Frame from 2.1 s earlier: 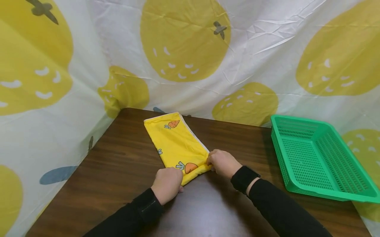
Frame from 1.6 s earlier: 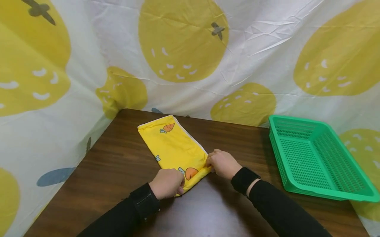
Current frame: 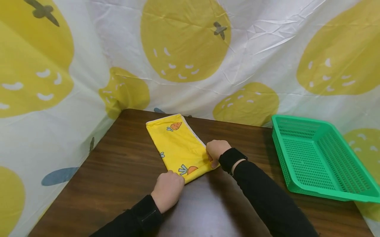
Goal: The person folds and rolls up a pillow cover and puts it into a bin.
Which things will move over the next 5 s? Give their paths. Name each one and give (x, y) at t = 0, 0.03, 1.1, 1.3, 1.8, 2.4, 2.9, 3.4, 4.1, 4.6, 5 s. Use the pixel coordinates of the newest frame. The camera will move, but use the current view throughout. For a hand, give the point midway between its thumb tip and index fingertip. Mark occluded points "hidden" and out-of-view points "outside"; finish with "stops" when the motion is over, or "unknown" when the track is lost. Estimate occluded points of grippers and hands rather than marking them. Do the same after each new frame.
yellow carrot-print pillow cover: (180, 147) (180, 147) (180, 146) (179, 146) (179, 146) (180, 145) (183, 150) (190, 150) stops
left hand: (176, 180) (176, 179) (177, 179) (177, 177) (176, 177) (175, 175) (174, 177) (174, 172) (175, 175) (173, 171) (173, 168)
right hand: (209, 160) (209, 160) (209, 161) (210, 162) (207, 162) (208, 162) (209, 168) (212, 170) (210, 169) (212, 174) (210, 171)

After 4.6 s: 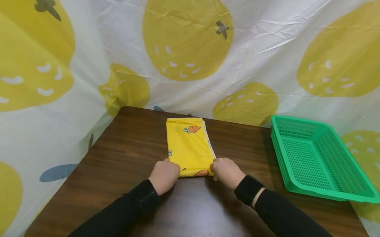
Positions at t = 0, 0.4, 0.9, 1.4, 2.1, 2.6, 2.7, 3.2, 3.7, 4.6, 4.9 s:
left hand: (172, 169) (173, 167) (175, 170) (173, 170) (172, 166) (171, 166) (171, 164) (177, 159) (175, 165) (175, 166) (174, 163)
right hand: (211, 173) (209, 169) (209, 167) (210, 162) (209, 163) (209, 168) (208, 168) (208, 166) (208, 162) stops

